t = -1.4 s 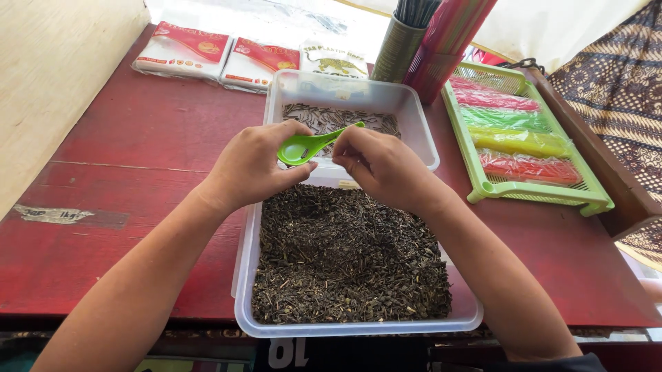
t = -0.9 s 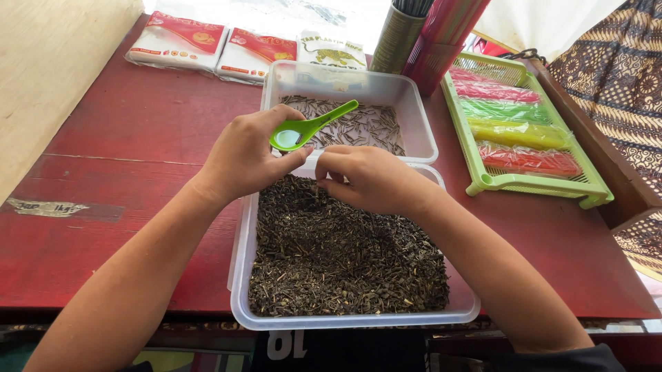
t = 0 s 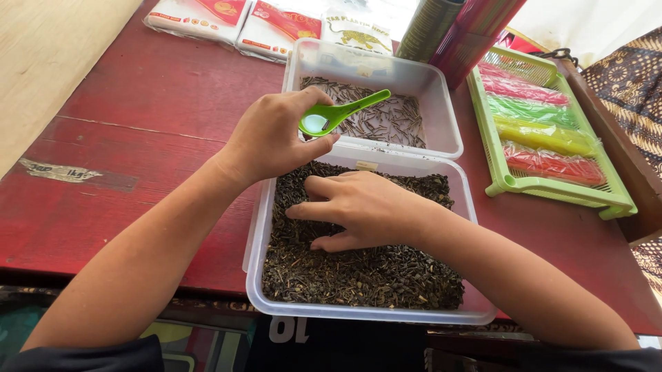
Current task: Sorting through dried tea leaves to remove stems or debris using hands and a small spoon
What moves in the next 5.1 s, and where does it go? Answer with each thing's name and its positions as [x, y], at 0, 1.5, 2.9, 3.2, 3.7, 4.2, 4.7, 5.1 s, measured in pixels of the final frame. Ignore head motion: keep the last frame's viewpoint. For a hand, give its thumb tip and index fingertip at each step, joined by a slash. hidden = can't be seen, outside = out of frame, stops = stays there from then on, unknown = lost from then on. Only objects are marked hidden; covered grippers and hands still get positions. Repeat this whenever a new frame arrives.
right hand: [312, 246]/[302, 215] [347, 204]/[342, 195] [326, 196]/[297, 181] [313, 205]/[285, 194] [314, 202]/[281, 191] [324, 203]/[324, 195] [313, 202]/[300, 203] [309, 206]/[290, 210]

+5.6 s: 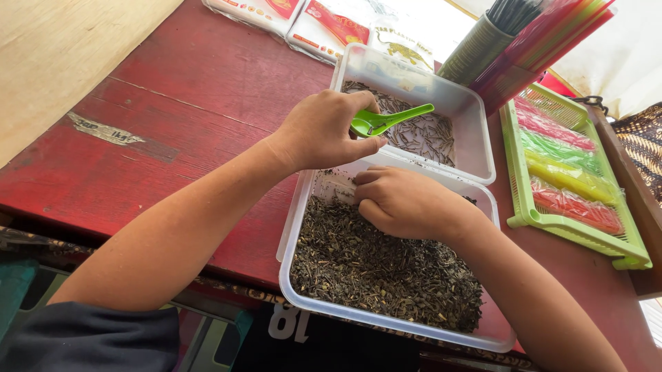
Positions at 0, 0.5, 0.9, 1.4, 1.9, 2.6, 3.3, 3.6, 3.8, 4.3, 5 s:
small green plastic spoon: [384, 121] [383, 122] [384, 123] [385, 123] [385, 123] [385, 123] [386, 123] [386, 125] [387, 128] [390, 137] [392, 149]
left hand: [381, 139]/[374, 119] [380, 140]/[375, 119] [381, 140]/[375, 119] [379, 141]/[377, 118] [381, 141]/[376, 118] [382, 142]/[377, 119] [381, 143]/[379, 119] [381, 145]/[379, 120] [385, 148]/[381, 124] [390, 159]/[388, 132] [383, 169]/[399, 139]
right hand: [362, 203]/[357, 212] [349, 219]/[317, 208] [356, 222]/[323, 226] [369, 212]/[340, 223] [384, 192]/[364, 207] [359, 224]/[354, 219] [346, 227]/[353, 225] [367, 192]/[372, 191] [385, 162]/[393, 162] [433, 158]/[436, 167] [468, 190]/[470, 191]

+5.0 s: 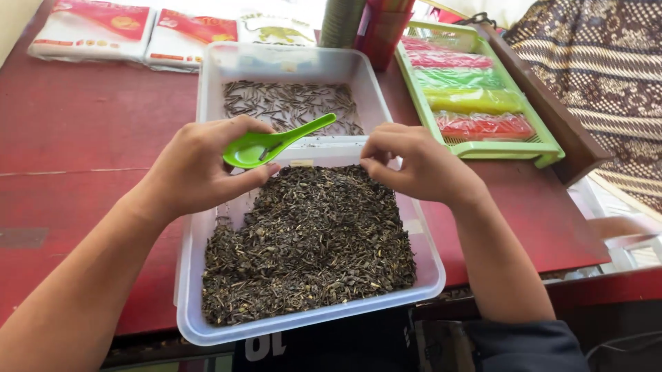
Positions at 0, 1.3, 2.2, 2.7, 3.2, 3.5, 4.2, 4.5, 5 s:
small green plastic spoon: [272, 144] [286, 132] [290, 136] [290, 137] [293, 137] [293, 140] [307, 175] stops
left hand: [269, 168]/[276, 132] [288, 156]/[283, 125] [291, 160]/[287, 130] [291, 159]/[287, 131] [293, 162]/[290, 132] [295, 165]/[292, 136] [312, 207]/[314, 165] stops
right hand: [364, 162]/[365, 163] [345, 202]/[323, 192] [353, 219]/[317, 201] [350, 219]/[313, 207] [346, 218]/[318, 205] [353, 196]/[329, 185] [354, 197]/[330, 179] [352, 193]/[334, 179] [351, 186]/[338, 176]

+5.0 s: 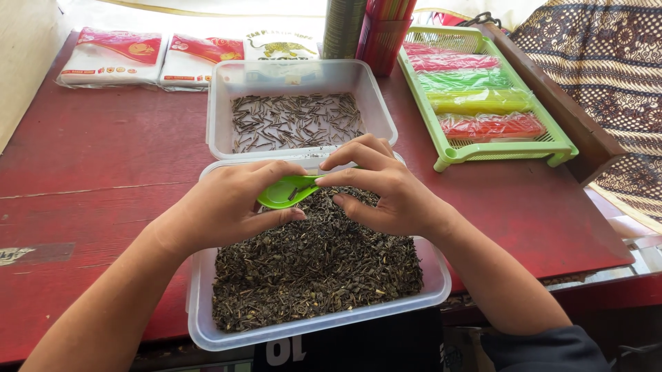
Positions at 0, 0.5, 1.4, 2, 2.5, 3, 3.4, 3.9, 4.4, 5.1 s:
small green plastic spoon: [296, 188] [301, 185] [296, 172] [296, 174] [296, 177] [298, 183] [302, 192] [301, 194] [292, 171] [284, 157]
left hand: [300, 219]/[302, 176] [300, 215]/[302, 172] [295, 204]/[294, 166] [294, 204]/[293, 165] [296, 207]/[293, 170] [296, 213]/[297, 175] [298, 221]/[300, 184] [299, 224]/[301, 186] [295, 202]/[294, 168] [288, 188]/[282, 150]
right hand: [336, 193]/[320, 185] [343, 184]/[330, 164] [377, 175]/[363, 158] [387, 214]/[388, 220] [402, 220]/[407, 227] [377, 191]/[377, 193] [366, 178]/[367, 177] [357, 184]/[358, 181] [372, 168]/[375, 161] [377, 219]/[368, 223]

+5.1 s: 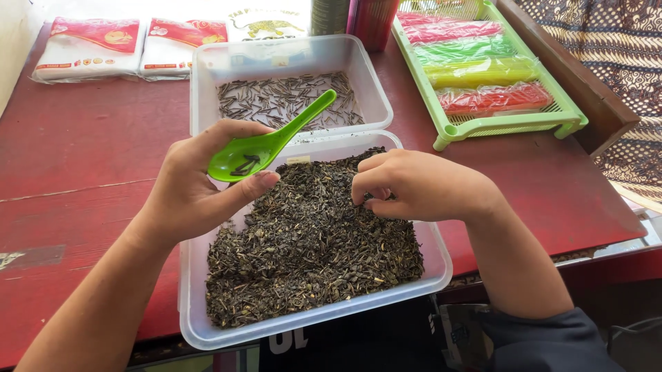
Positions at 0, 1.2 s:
small green plastic spoon: [267, 146] [289, 174]
left hand: [273, 179]/[265, 138] [292, 205]/[291, 168]
right hand: [372, 205]/[363, 210] [356, 151]/[358, 151]

